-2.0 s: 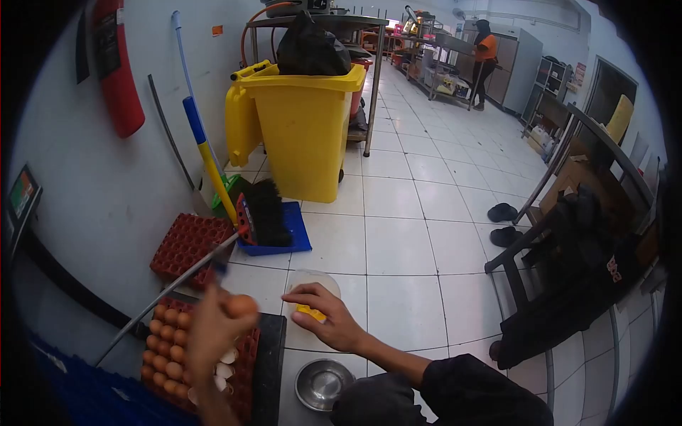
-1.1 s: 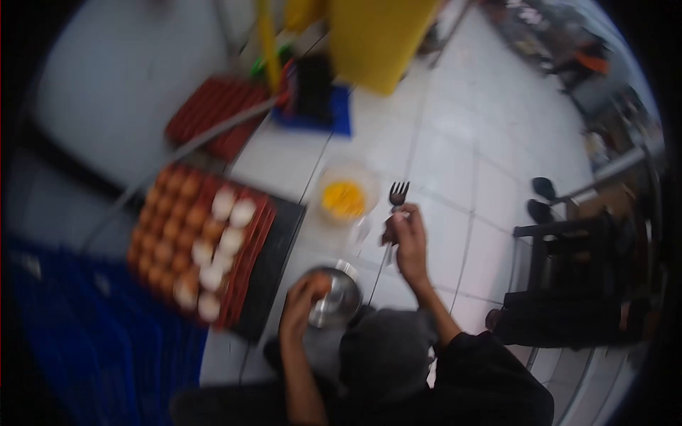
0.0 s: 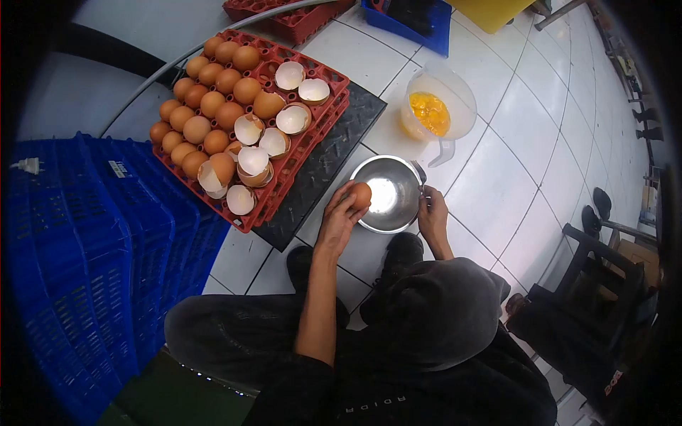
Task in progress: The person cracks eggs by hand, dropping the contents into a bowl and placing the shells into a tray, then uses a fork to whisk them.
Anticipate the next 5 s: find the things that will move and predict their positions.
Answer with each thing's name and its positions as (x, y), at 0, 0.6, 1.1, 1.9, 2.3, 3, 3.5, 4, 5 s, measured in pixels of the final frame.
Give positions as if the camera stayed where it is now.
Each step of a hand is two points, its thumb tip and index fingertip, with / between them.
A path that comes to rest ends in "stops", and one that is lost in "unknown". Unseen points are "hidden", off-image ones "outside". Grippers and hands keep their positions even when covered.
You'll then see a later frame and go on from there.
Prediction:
metal fork: (422, 186) (410, 199) (395, 202) (385, 179) (389, 175) (402, 179) (396, 167) (392, 160) (436, 173)
brown egg: (359, 196) (372, 194) (374, 197) (379, 196) (386, 193) (385, 193) (357, 202) (375, 203) (290, 136)
left hand: (353, 194)/(354, 181) (365, 191)/(369, 181) (368, 188)/(373, 180) (381, 204)/(374, 184) (382, 204)/(380, 179) (386, 208)/(373, 185) (364, 211)/(351, 186) (376, 216)/(362, 187) (298, 160)/(252, 113)
right hand: (424, 197)/(423, 188) (413, 223)/(414, 203) (404, 225)/(401, 206) (390, 211)/(391, 184) (401, 206)/(398, 180) (405, 196)/(403, 188) (395, 186)/(403, 175) (399, 181)/(404, 171) (417, 194)/(433, 203)

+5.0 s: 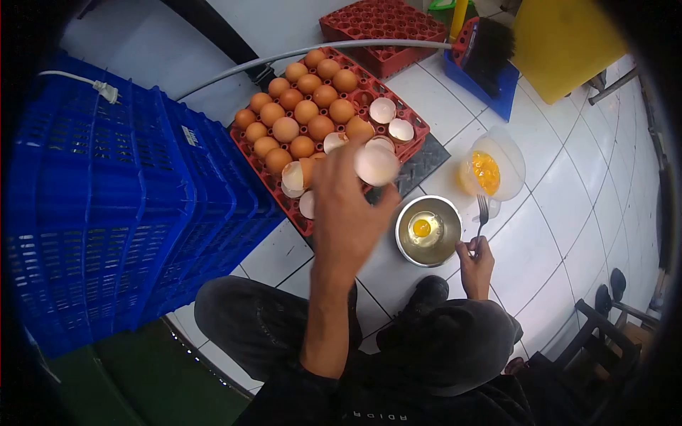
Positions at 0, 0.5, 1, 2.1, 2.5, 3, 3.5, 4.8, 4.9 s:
metal fork: (481, 226) (481, 229) (471, 228) (475, 234) (465, 242) (458, 251) (456, 239) (446, 223) (445, 222)
brown egg: (376, 163) (338, 147) stops
brown egg: (303, 147) (303, 147) (302, 145) (264, 116) (440, 225) (421, 228) (426, 231) (438, 238) (438, 236)
left hand: (389, 186)/(364, 137) (269, 149)/(260, 145) (310, 150)/(294, 137) (262, 115)/(264, 105) (436, 229)/(434, 213) (420, 230)/(420, 217) (427, 234)/(425, 220) (438, 246)/(439, 224) (436, 244)/(436, 223)
right hand: (461, 241)/(471, 251) (463, 243)/(472, 254) (453, 246)/(464, 256) (465, 251)/(465, 248) (464, 258)/(460, 250) (455, 267)/(459, 251) (447, 253)/(453, 241) (446, 251)/(449, 228) (444, 250)/(448, 227)

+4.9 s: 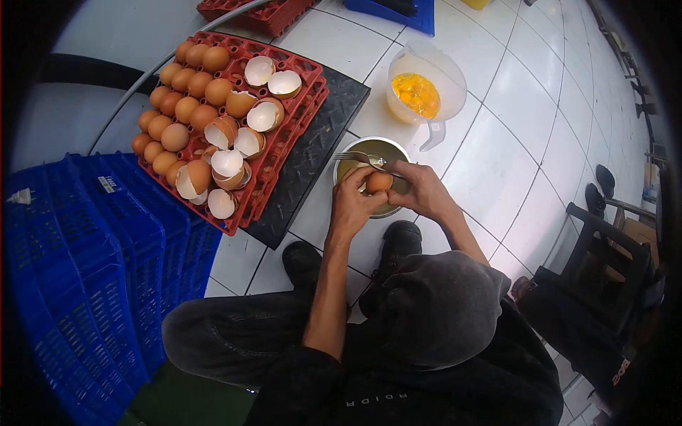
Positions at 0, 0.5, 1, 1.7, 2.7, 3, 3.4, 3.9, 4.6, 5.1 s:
metal fork: (382, 165) (380, 163) (389, 156) (392, 154) (426, 140) (419, 130) (425, 139) (420, 142) (415, 144) (413, 145)
brown egg: (379, 183) (378, 181) (377, 180) (385, 177) (252, 73) stops
brown egg: hidden hidden hidden hidden hidden hidden hidden (155, 164) (169, 141) (186, 150)
left hand: (380, 192)/(374, 168) (375, 191)/(371, 168) (369, 196)/(365, 172) (392, 195)/(356, 156) (152, 254)/(128, 236) (127, 328)/(125, 321) (175, 198)/(178, 167) (159, 188)/(157, 154) (180, 161)/(167, 130) (175, 191)/(159, 149)
right hand: (391, 197)/(387, 170) (391, 194)/(387, 169) (401, 188)/(399, 161) (393, 195)/(397, 162) (419, 178)/(421, 153) (411, 163)/(414, 142) (418, 175)/(420, 150) (414, 179)/(416, 154) (410, 184)/(414, 158) (409, 182)/(410, 158)

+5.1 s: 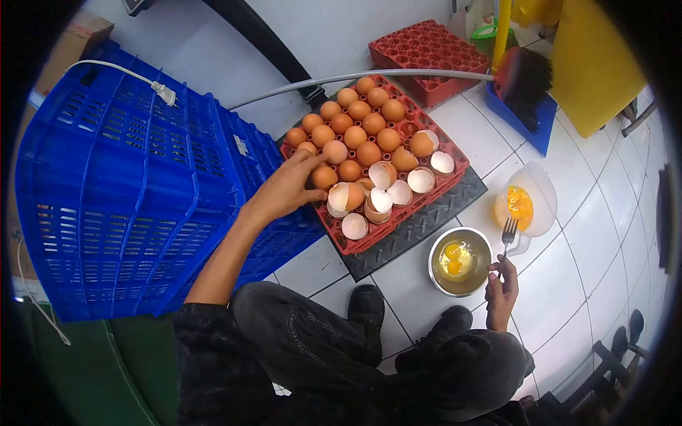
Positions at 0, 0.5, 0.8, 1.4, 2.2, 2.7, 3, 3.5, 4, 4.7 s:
metal fork: (505, 248) (510, 251) (508, 256) (500, 256) (477, 273) (471, 274) (485, 271) (474, 249) (469, 255) (498, 249)
brown egg: (350, 170) (352, 169) (352, 168) (356, 169) (453, 260) (464, 257) (462, 261) (463, 264) (462, 269) (447, 254)
left hand: (324, 195)/(326, 156) (354, 170)/(341, 161) (356, 168)/(342, 158) (359, 167)/(346, 145) (448, 257)/(452, 251) (458, 254)/(462, 246) (458, 258)/(462, 250) (465, 272)/(467, 257) (458, 272)/(462, 256) (447, 258)/(448, 249)
right hand: (492, 274)/(499, 257) (495, 275)/(504, 260) (494, 279)/(501, 266) (486, 276)/(493, 263) (475, 292)/(480, 275) (472, 297)/(478, 279) (481, 288)/(486, 274) (470, 277)/(477, 255) (467, 280)/(471, 261) (496, 270)/(498, 256)

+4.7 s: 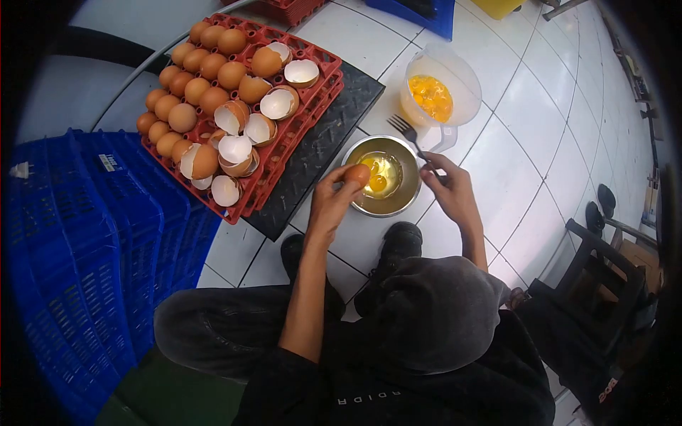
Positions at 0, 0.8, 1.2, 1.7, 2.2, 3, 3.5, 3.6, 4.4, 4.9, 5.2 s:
metal fork: (419, 150) (410, 188) (411, 187) (396, 202) (415, 186) (403, 200) (413, 186) (412, 188) stops
brown egg: (357, 176) (343, 184) (348, 185) stops
left hand: (357, 181)/(357, 168) (343, 185)/(340, 177) (349, 186)/(344, 178) (353, 185)/(346, 178) stops
right hand: (424, 176)/(421, 159) (433, 204)/(425, 195) (428, 200)/(424, 195) (411, 215)/(412, 218) (428, 194)/(429, 196) (424, 205)/(418, 206) (428, 195)/(429, 197) (427, 198)/(428, 201) stops

